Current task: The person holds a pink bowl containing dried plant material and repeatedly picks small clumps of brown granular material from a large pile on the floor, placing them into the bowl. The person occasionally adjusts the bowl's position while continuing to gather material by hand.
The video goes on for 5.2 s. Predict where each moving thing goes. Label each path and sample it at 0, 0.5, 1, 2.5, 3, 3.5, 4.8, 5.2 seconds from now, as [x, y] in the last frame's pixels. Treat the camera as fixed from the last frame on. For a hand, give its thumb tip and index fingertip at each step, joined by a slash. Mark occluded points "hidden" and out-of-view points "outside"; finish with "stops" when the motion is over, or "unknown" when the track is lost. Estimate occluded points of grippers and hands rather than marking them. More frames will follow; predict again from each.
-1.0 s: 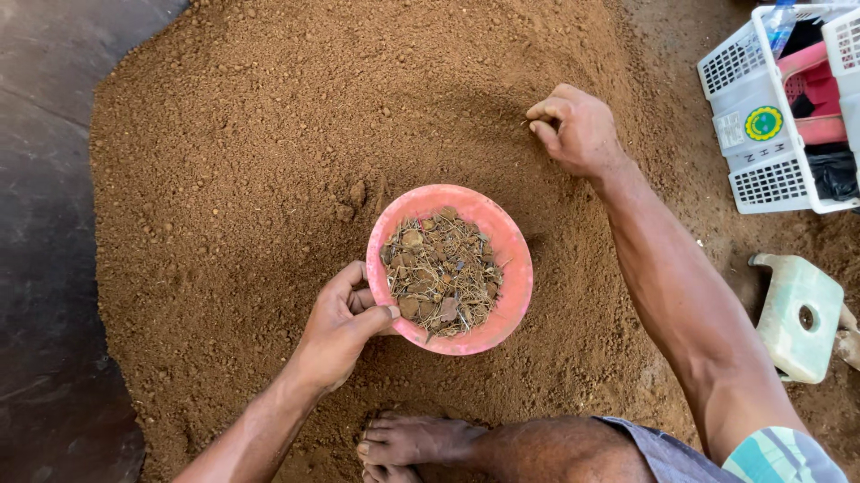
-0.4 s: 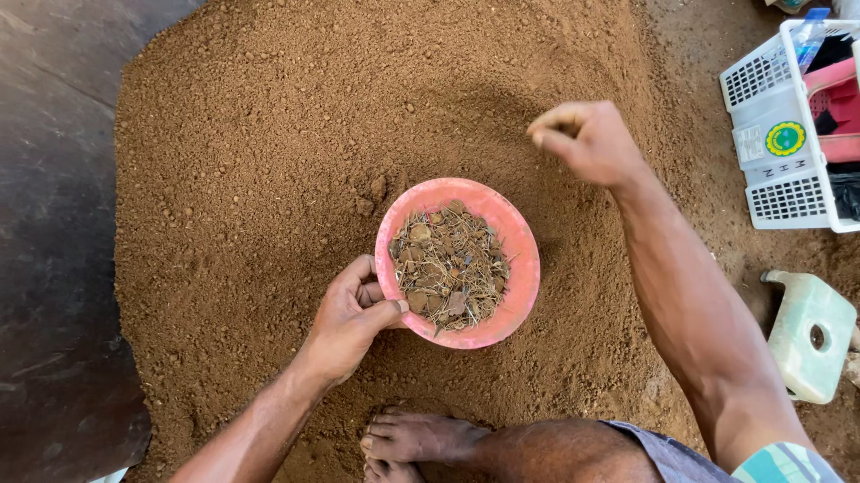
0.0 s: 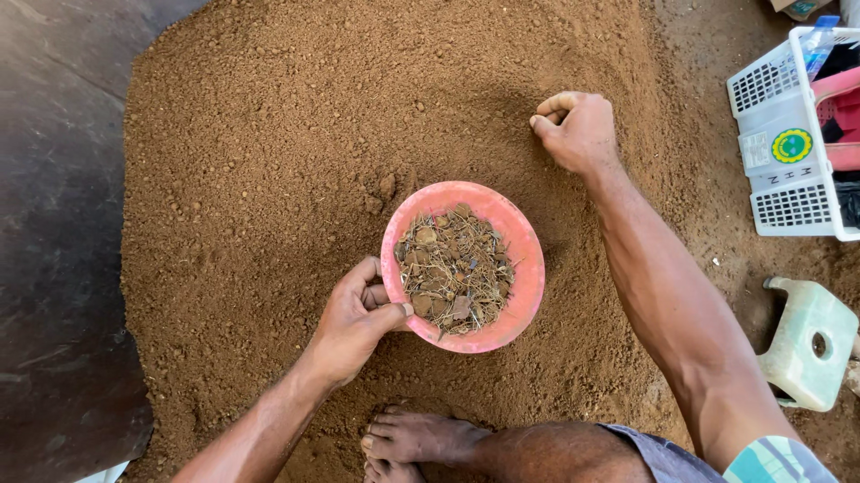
pink plastic bowl of dried roots and clods: [462, 267] [463, 274] [475, 284] [426, 298] [421, 299] [415, 294] [382, 308] [380, 313]
left hand: [406, 309]/[407, 279] [405, 313]/[408, 281] [417, 319]/[421, 288] [365, 338]/[370, 302] [361, 341]/[364, 307] [354, 341]/[358, 302] [322, 363]/[319, 329] [321, 365]/[319, 334]
right hand: [539, 122]/[542, 118] [591, 160]/[588, 165] [591, 178]/[586, 172] [461, 117]/[461, 119] [446, 124]/[446, 122] [453, 208]/[446, 211] [386, 80]/[386, 80] [345, 97]/[344, 95]

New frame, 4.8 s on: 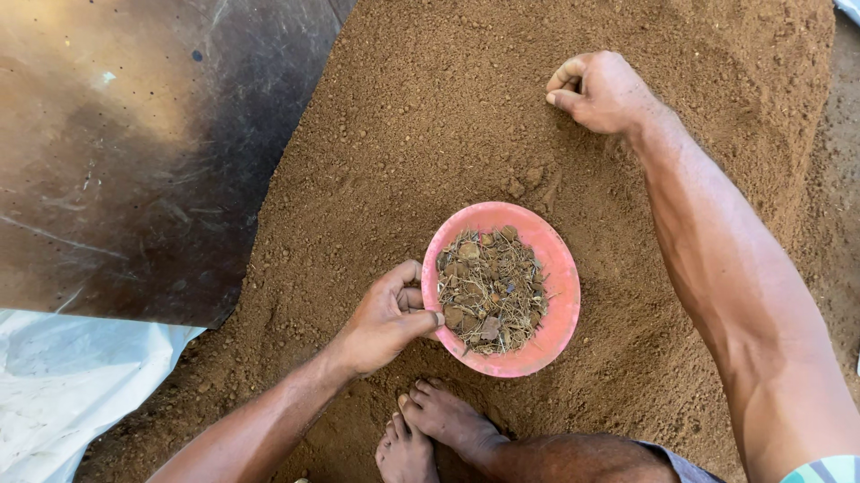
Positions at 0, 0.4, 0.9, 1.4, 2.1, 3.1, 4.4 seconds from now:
pink plastic bowl of dried roots and clods: [501, 288] [498, 292] [488, 294] [472, 297] [466, 297] [452, 293] [435, 284]
left hand: [436, 318]/[440, 289] [435, 319]/[439, 293] [426, 324]/[428, 296] [406, 331]/[409, 302] [402, 330]/[406, 298] [390, 325]/[393, 295] [372, 320]/[374, 290]
right hand: [553, 96]/[552, 97] [515, 102]/[514, 101] [511, 108]/[508, 108] [494, 160]/[493, 158] [486, 169]/[488, 167] [487, 181]/[481, 177] [435, 166]/[433, 155]

